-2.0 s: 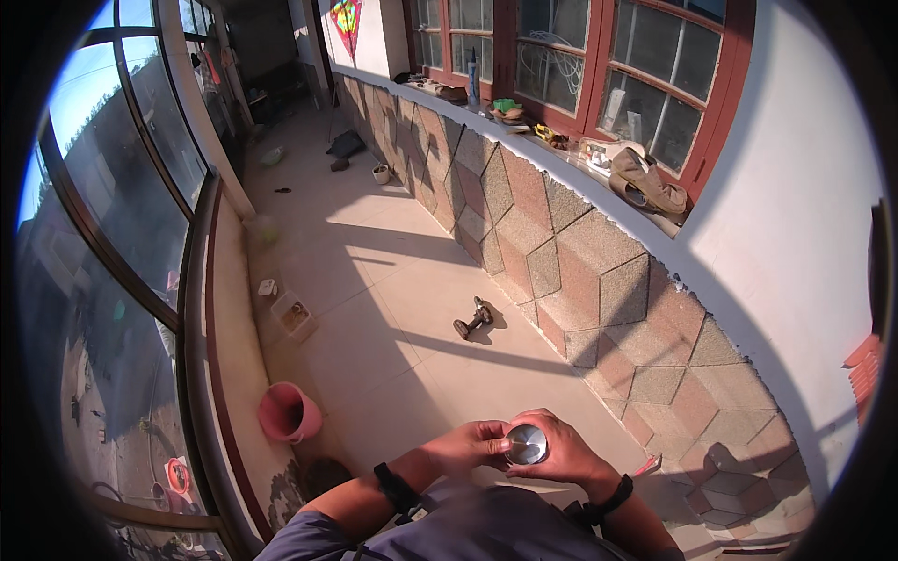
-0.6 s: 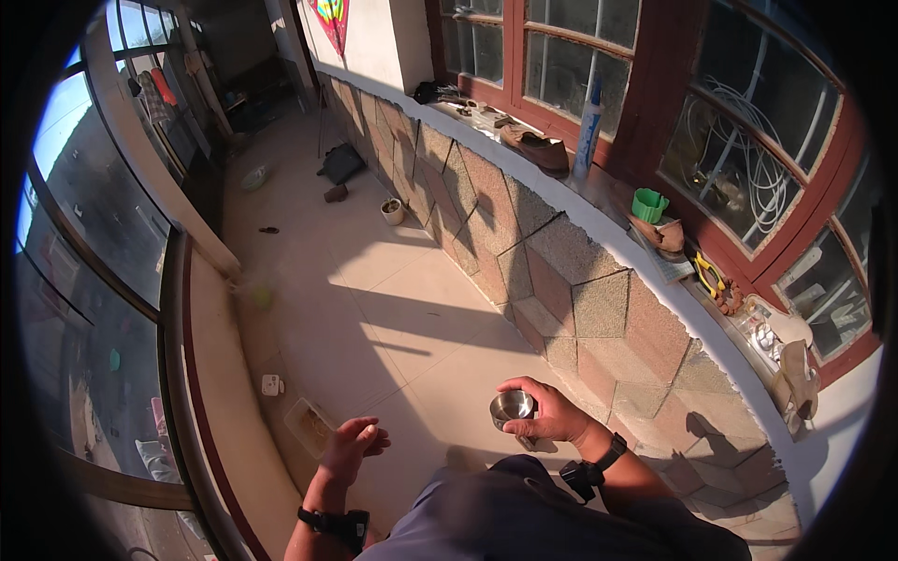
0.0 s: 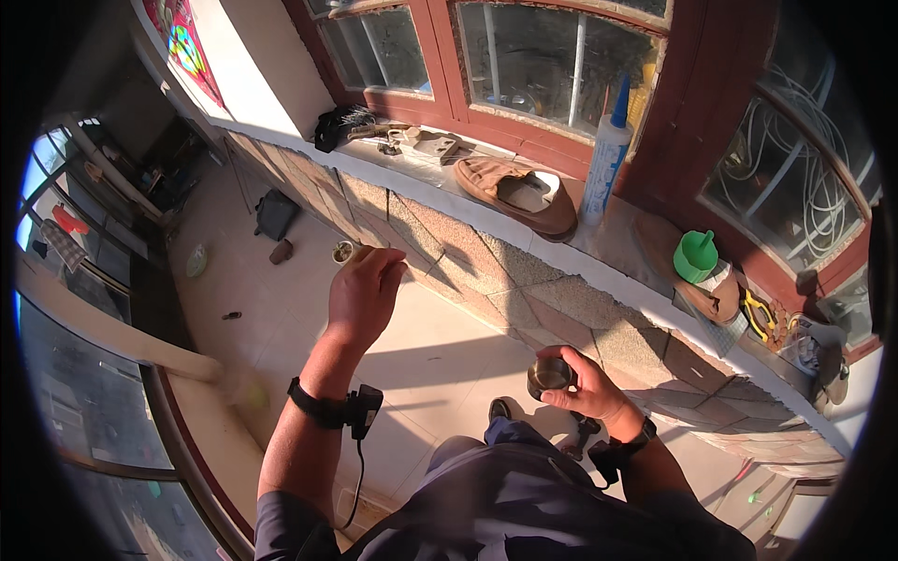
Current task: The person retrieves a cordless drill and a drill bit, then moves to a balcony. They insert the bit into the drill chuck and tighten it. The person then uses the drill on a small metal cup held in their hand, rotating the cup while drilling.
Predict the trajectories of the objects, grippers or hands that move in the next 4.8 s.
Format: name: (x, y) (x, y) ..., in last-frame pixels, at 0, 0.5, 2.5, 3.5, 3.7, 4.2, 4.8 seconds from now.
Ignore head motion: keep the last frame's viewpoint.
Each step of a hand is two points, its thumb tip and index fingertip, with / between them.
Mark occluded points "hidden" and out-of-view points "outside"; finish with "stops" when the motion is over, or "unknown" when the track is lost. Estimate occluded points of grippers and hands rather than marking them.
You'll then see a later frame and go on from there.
small metal cup: (550, 376) (575, 356) (516, 339) (575, 553) (571, 548) (571, 533) (625, 545)
thin metal wire: hidden hidden hidden (640, 498) (641, 490) (644, 469) (646, 440)
left hand: (400, 268)/(399, 260) (460, 162)/(464, 160) (462, 290)/(466, 288) (635, 480)/(633, 499) (649, 470)/(644, 493) (661, 426)/(654, 439) (656, 425)/(662, 433)
right hand: (542, 401)/(541, 362) (557, 370)/(578, 336) (482, 350)/(534, 299) (543, 537)/(617, 546) (540, 534)/(614, 541) (540, 523)/(612, 529) outside/(648, 506)

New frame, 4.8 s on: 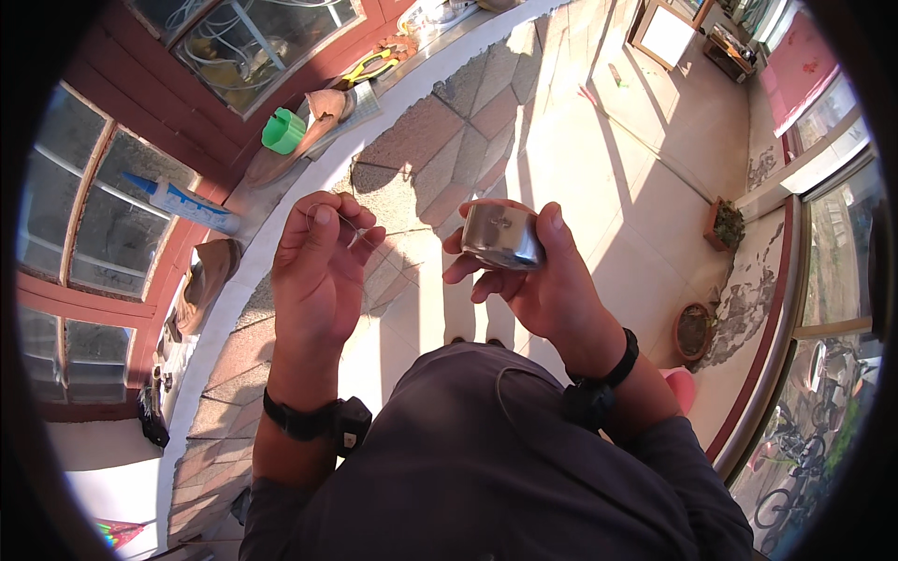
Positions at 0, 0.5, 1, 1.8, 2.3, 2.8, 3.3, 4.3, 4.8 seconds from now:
small metal cup: (502, 236) (502, 242) (482, 249) (472, 249) (473, 251) (477, 248) (463, 270) (470, 245) (471, 246)
thin metal wire: (338, 219) hidden hidden hidden (314, 255) (380, 262) (377, 281) (431, 254) (437, 254)
left hand: (319, 209)/(334, 200) (266, 206)/(276, 198) (289, 196)/(298, 191) (302, 205)/(311, 201) (319, 218)/(325, 217) (356, 230)/(359, 238) (382, 254)/(383, 257) (408, 247)/(420, 234) (426, 263)/(431, 241)
right hand: (561, 191)/(462, 207) (569, 201)/(459, 206) (543, 229)/(449, 209) (527, 229)/(439, 212) (531, 229)/(438, 215) (533, 213)/(435, 220) (495, 268)/(434, 232) (443, 294)/(467, 201) (451, 275)/(472, 206)

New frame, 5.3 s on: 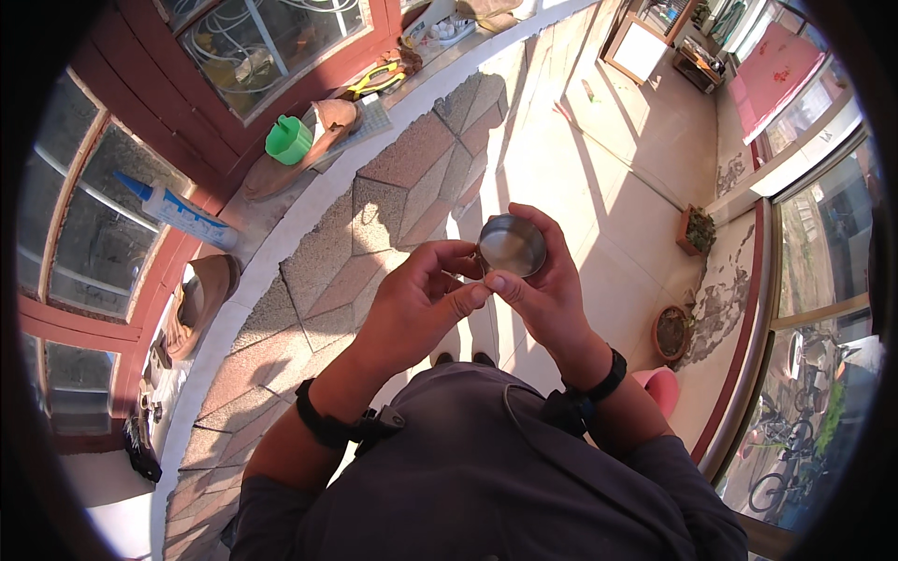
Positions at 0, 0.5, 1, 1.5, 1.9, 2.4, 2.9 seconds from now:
small metal cup: (511, 247) (466, 250) (334, 277) (319, 261) (318, 234) (350, 226) (412, 235)
thin metal wire: (480, 268) hidden hidden hidden (327, 273) (383, 288) (451, 283)
thin metal wire: hidden hidden hidden hidden hidden (288, 253) (352, 254)
left hand: (481, 288)/(471, 252) (394, 307)/(387, 292) (188, 378)/(185, 375) (182, 304)/(182, 299) (152, 305)/(154, 299) (256, 279)/(257, 264) (312, 276)/(318, 266)
right hand: (489, 274)/(511, 207) (483, 264)/(458, 206) (342, 285)/(322, 235) (315, 269)/(319, 222) (320, 226)/(317, 200) (370, 204)/(334, 195) (456, 205)/(377, 203)

